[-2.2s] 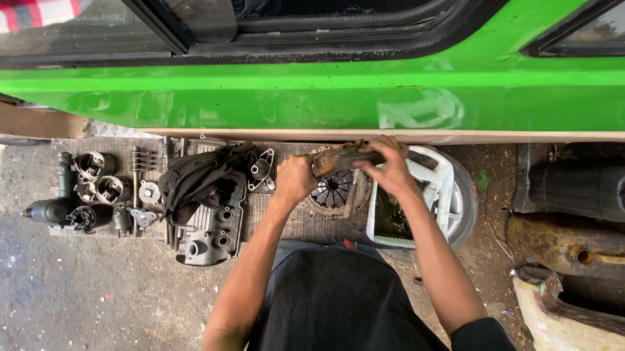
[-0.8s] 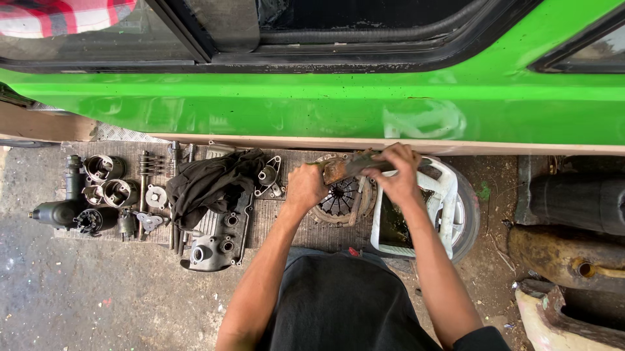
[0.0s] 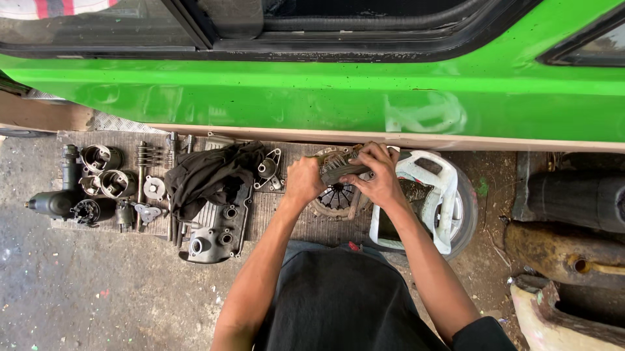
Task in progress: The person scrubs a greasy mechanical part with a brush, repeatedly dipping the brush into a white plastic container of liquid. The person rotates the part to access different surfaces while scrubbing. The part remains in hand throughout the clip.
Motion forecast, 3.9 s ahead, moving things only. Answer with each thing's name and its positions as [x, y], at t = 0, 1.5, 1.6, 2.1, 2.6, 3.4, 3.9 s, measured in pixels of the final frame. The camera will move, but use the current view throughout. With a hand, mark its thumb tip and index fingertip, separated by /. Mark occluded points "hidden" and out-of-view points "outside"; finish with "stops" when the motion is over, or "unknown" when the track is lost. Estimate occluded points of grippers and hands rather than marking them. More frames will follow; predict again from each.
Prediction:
rusty greasy metal bracket: [333, 162] [338, 168] [335, 169] [336, 167] [340, 165] [327, 174] [336, 172]
dark scrubbing brush: [357, 170] [394, 160] [387, 164] [390, 164] [414, 160] [400, 198] [401, 187]
left hand: [326, 182]/[319, 172] [317, 183]/[316, 178] [318, 183]/[322, 171] [314, 181]/[322, 170] [314, 181]/[318, 174] [312, 191]/[308, 173] [338, 176]/[338, 166]
right hand: [351, 187]/[360, 168] [372, 170]/[388, 161] [368, 175]/[384, 163] [372, 169]/[388, 161] [396, 159]/[411, 160] [395, 188]/[398, 194] [399, 179]/[400, 178]

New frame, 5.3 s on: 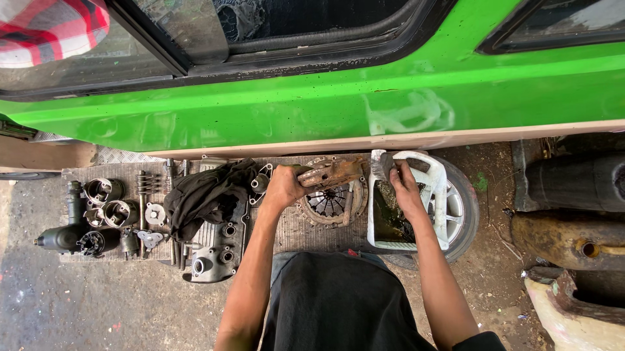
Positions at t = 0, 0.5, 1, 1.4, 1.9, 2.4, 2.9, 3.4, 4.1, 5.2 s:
rusty greasy metal bracket: [326, 175] [327, 176] [334, 171] [338, 170] [335, 169] [341, 168] [337, 168] [339, 173] [338, 171] [338, 168]
dark scrubbing brush: [391, 174] [380, 175] [383, 165] [389, 169] [379, 162] [393, 167] [383, 168] [390, 175] [377, 178] [384, 171]
left hand: [312, 191]/[309, 170] [315, 189]/[315, 175] [321, 184]/[324, 163] [327, 181]/[330, 161] [320, 182]/[324, 164] [322, 180]/[327, 161] [321, 179]/[329, 161] [323, 184]/[327, 165] [320, 181]/[329, 162] [317, 180]/[324, 163]
right hand: [392, 170]/[391, 166] [373, 176]/[375, 162] [376, 166]/[377, 163] [380, 166]/[384, 162] [373, 164]/[376, 163] [381, 167]/[384, 164] [382, 171]/[384, 169] [382, 171]/[385, 168] [375, 177]/[377, 173] [379, 175]/[384, 169]

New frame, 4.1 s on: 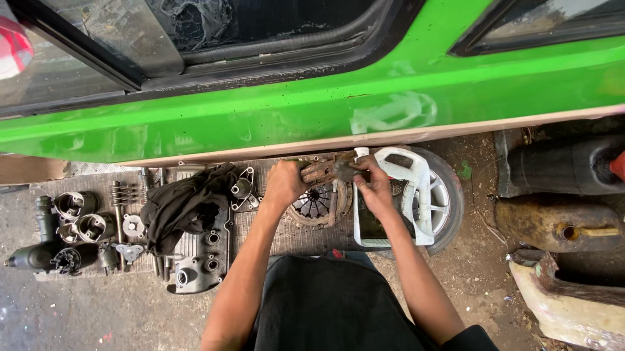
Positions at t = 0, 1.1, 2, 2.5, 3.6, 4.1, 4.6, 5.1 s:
dark scrubbing brush: [360, 175] [367, 167] [361, 167] [373, 163] [370, 161] [365, 160] [365, 171] [364, 162]
right hand: [358, 173]/[360, 170] [363, 171]/[367, 165] [356, 166]/[360, 163] [363, 164]/[370, 158] [361, 160]/[366, 156] [359, 163]/[363, 158] [357, 166]/[360, 156] [364, 166]/[365, 158]

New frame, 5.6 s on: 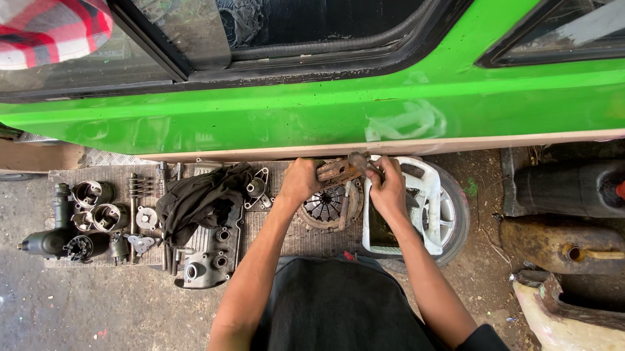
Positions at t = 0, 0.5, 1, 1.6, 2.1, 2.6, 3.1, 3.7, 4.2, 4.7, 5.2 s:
dark scrubbing brush: [374, 170] [376, 168] [397, 176] [386, 172] [368, 167] [383, 172] [374, 171] [364, 161] [358, 186] [372, 153] [360, 187]
right hand: [371, 172]/[372, 168] [382, 179]/[382, 170] [390, 170]/[395, 165] [377, 173]/[381, 168] [365, 169]/[373, 166] [371, 166]/[376, 166] [373, 166]/[390, 158] [362, 172]/[376, 158] [353, 181]/[367, 168] [360, 166]/[382, 156] [356, 182]/[374, 171]

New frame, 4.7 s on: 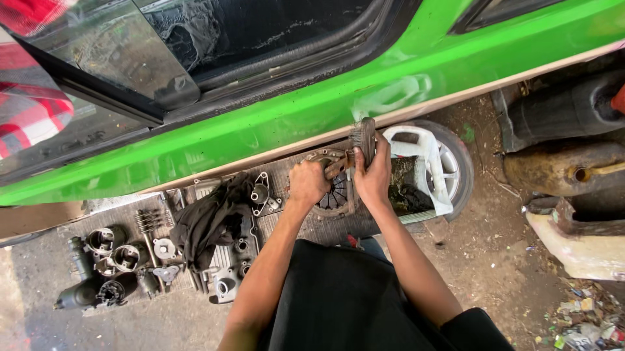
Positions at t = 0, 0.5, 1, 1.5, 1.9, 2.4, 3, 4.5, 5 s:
dark scrubbing brush: [366, 146] [362, 180] [369, 164] [370, 178] [364, 182] [369, 174] [354, 197] [364, 169] [360, 178]
left hand: [320, 181]/[324, 168] [320, 184]/[324, 167] [321, 183]/[327, 166] [322, 187]/[325, 176] [321, 186]/[322, 173] [318, 183]/[317, 178] [318, 178]/[315, 172] [318, 185]/[317, 178] [319, 181]/[317, 173]
right hand: [358, 162]/[376, 147] [357, 177]/[372, 162] [357, 170]/[377, 156] [366, 182]/[388, 169] [361, 177]/[382, 163] [360, 172]/[378, 161] [346, 194]/[363, 176] [360, 163]/[369, 161] [355, 171]/[362, 166]

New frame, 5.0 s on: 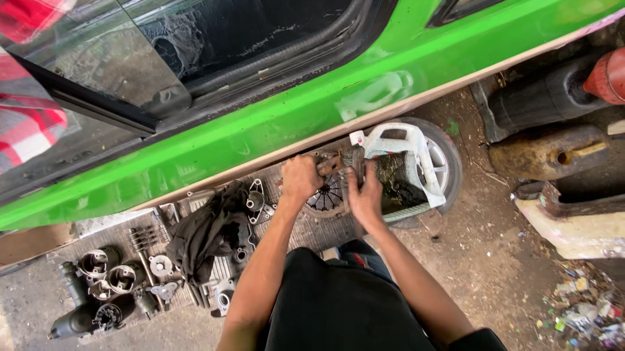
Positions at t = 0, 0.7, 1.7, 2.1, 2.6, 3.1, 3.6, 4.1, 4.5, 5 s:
dark scrubbing brush: [356, 172] [356, 183] [367, 163] [359, 169] [379, 157] [366, 151] [360, 154] [369, 150] [363, 156] [365, 163]
right hand: [352, 165]/[358, 160] [349, 173]/[359, 164] [363, 157]/[379, 151] [358, 161]/[367, 159] [368, 161]/[369, 141] [366, 162]/[363, 141] [362, 165]/[359, 145] [363, 157]/[364, 137] [360, 164]/[362, 137] [359, 166]/[362, 155]

